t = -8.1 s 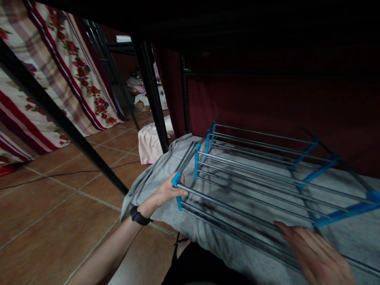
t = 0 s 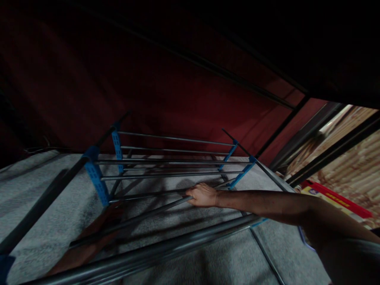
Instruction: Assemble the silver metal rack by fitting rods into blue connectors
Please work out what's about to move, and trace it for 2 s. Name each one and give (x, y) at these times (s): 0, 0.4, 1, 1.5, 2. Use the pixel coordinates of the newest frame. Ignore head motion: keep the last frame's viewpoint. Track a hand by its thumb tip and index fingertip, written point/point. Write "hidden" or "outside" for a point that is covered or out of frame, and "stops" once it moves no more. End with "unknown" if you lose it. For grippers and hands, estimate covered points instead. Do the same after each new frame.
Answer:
silver metal rod: (175, 203) (177, 200) (178, 191) (184, 184) (184, 182)
right hand: (188, 202)/(189, 200) (187, 200)/(189, 198) (188, 191)/(189, 194) (187, 188)/(187, 190) (187, 185)/(186, 187)

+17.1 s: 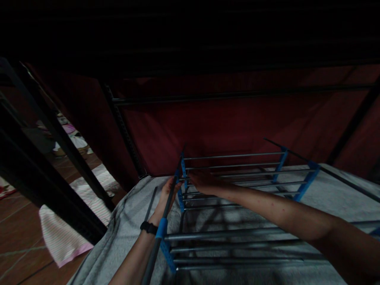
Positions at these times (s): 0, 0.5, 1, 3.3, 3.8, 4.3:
left hand: (183, 183)/(182, 180) (183, 182)/(182, 179) (183, 183)/(182, 180) (186, 191)/(183, 192) stops

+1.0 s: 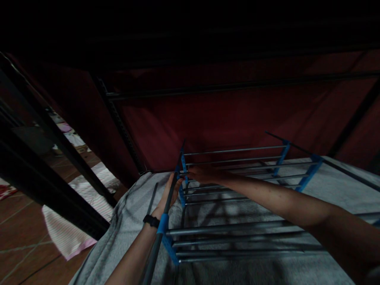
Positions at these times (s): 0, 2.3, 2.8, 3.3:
left hand: (183, 179)/(182, 175) (186, 186)/(183, 187) stops

